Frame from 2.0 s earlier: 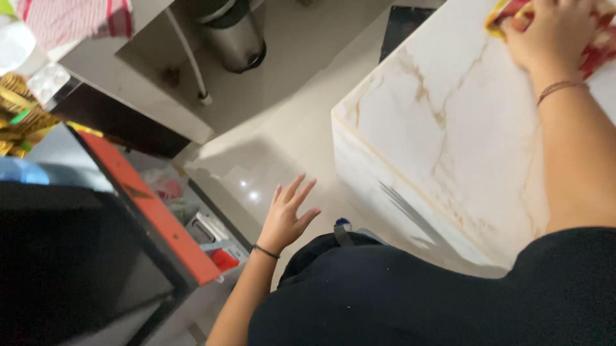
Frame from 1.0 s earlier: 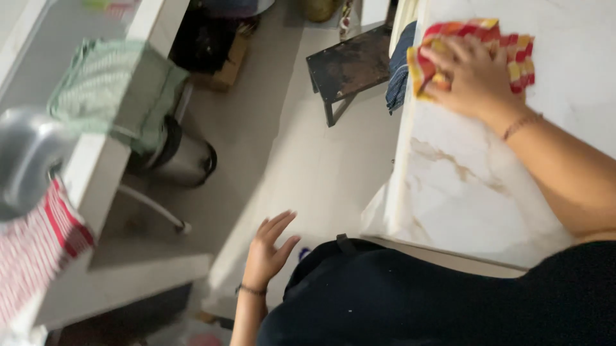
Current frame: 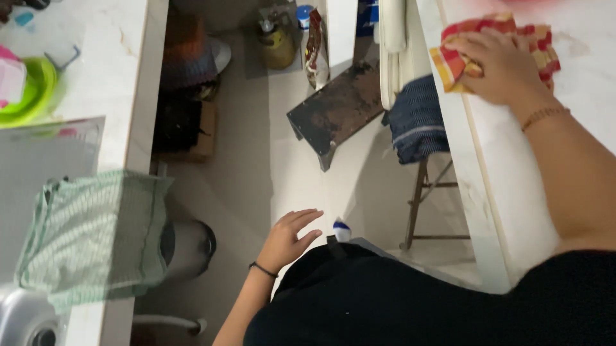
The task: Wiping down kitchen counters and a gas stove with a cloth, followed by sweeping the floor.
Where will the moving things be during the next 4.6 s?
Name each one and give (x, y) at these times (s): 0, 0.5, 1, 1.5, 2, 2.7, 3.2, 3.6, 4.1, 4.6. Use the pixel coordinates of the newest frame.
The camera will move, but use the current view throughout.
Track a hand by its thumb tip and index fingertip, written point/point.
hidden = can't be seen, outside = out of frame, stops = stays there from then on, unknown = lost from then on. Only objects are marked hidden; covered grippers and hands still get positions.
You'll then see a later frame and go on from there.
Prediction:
red and yellow checkered cloth: (496, 55) (451, 54) (272, 10) outside outside outside outside outside outside outside
left hand: (321, 231)/(321, 212) (293, 151)/(294, 138) (199, 72)/(200, 62) (129, 49)/(125, 37) outside outside outside outside (131, 46)/(113, 39) (126, 42)/(111, 37)
right hand: (456, 81)/(452, 46) (426, 77)/(416, 55) (271, 17)/(267, 1) (217, 1)/outside outside outside outside outside outside (92, 4)/outside

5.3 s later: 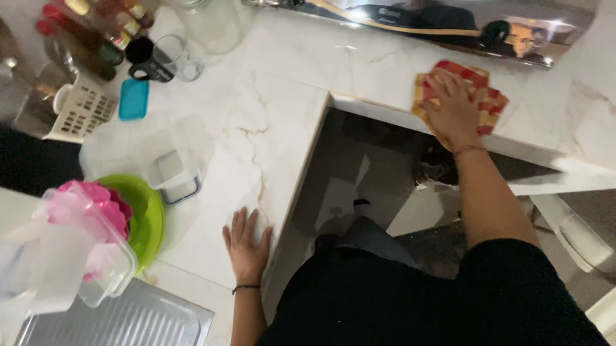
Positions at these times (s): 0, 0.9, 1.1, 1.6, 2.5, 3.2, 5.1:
red and yellow checkered cloth: (459, 98) outside outside outside (460, 97) outside outside
left hand: (271, 229)/(256, 211) (347, 97)/(339, 78) (348, 97)/(337, 76) (355, 100)/(340, 75) (342, 110)/(336, 83) (338, 106)/(332, 83) (332, 97)/(329, 81)
right hand: (423, 104)/(430, 77) (590, 37)/outside outside (596, 62)/outside (420, 111)/(424, 83) outside outside

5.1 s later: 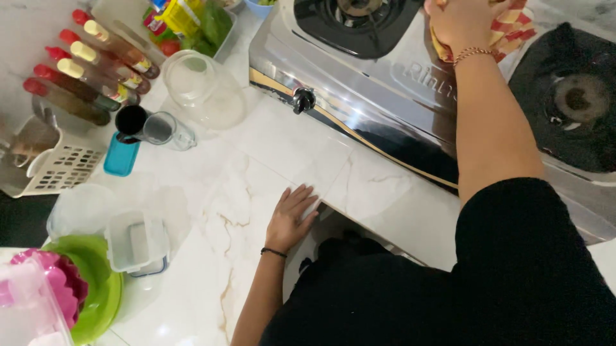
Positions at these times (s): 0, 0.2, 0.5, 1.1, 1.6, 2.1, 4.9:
red and yellow checkered cloth: (483, 27) (483, 35) (446, 83) (459, 62) (477, 3) (435, 89) outside
right hand: (426, 4)/(439, 5) (433, 8)/(445, 10) (398, 87)/(405, 63) (413, 55)/(420, 31) outside (390, 83)/(399, 62) outside

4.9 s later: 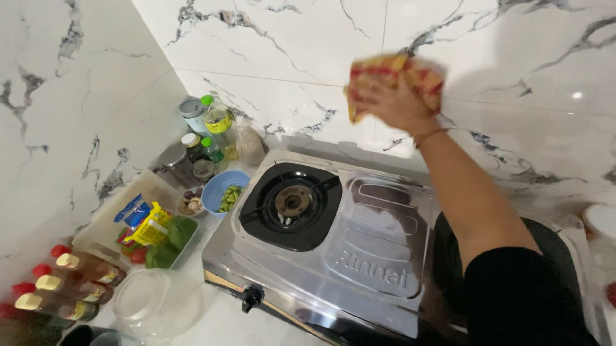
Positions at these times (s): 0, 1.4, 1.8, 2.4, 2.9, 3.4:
red and yellow checkered cloth: (396, 86) (399, 114) (405, 121) (416, 133) (428, 145) (407, 264)
right hand: (374, 105)/(354, 101) (385, 131)/(363, 126) unknown

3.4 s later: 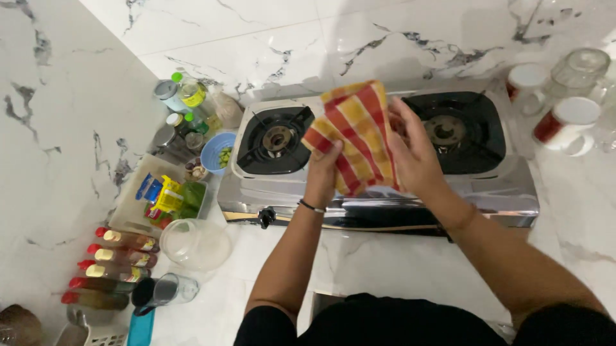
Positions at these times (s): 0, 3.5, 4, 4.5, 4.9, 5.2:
red and yellow checkered cloth: (356, 137) outside (366, 6) outside (370, 56) (354, 91)
left hand: (340, 141)/(338, 127) outside (374, 22)/(375, 4) (421, 17)/outside (371, 77)/(391, 73) (365, 106)/(374, 86)

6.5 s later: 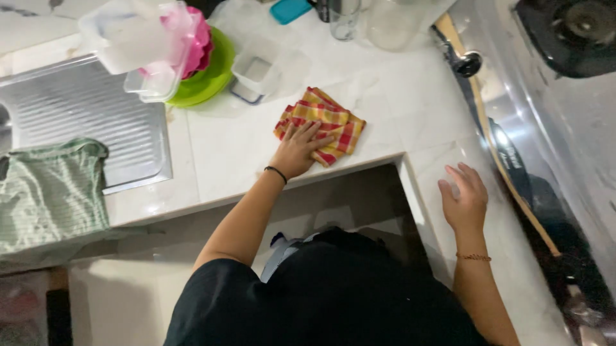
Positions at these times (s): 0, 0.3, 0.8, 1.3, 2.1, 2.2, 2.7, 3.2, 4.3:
red and yellow checkered cloth: (321, 125) (309, 127) (326, 92) (376, 87) (199, 148) (201, 149) (308, 139) (326, 92) (354, 86)
left hand: (313, 155)/(331, 135) (247, 176)/(239, 146) (216, 187)/(209, 166) (216, 183)/(209, 164) (190, 175)/(173, 157) (190, 173)/(172, 157) (199, 171)/(185, 158) (195, 167)/(186, 158) (198, 166)/(191, 158)
right hand: (435, 183)/(441, 170) (295, 162)/(298, 125) (301, 109)/(315, 90) (348, 106)/(364, 84) (204, 187)/(186, 171) (209, 186)/(191, 170) (304, 168)/(292, 143) (312, 112)/(308, 89) (340, 94)/(342, 71)

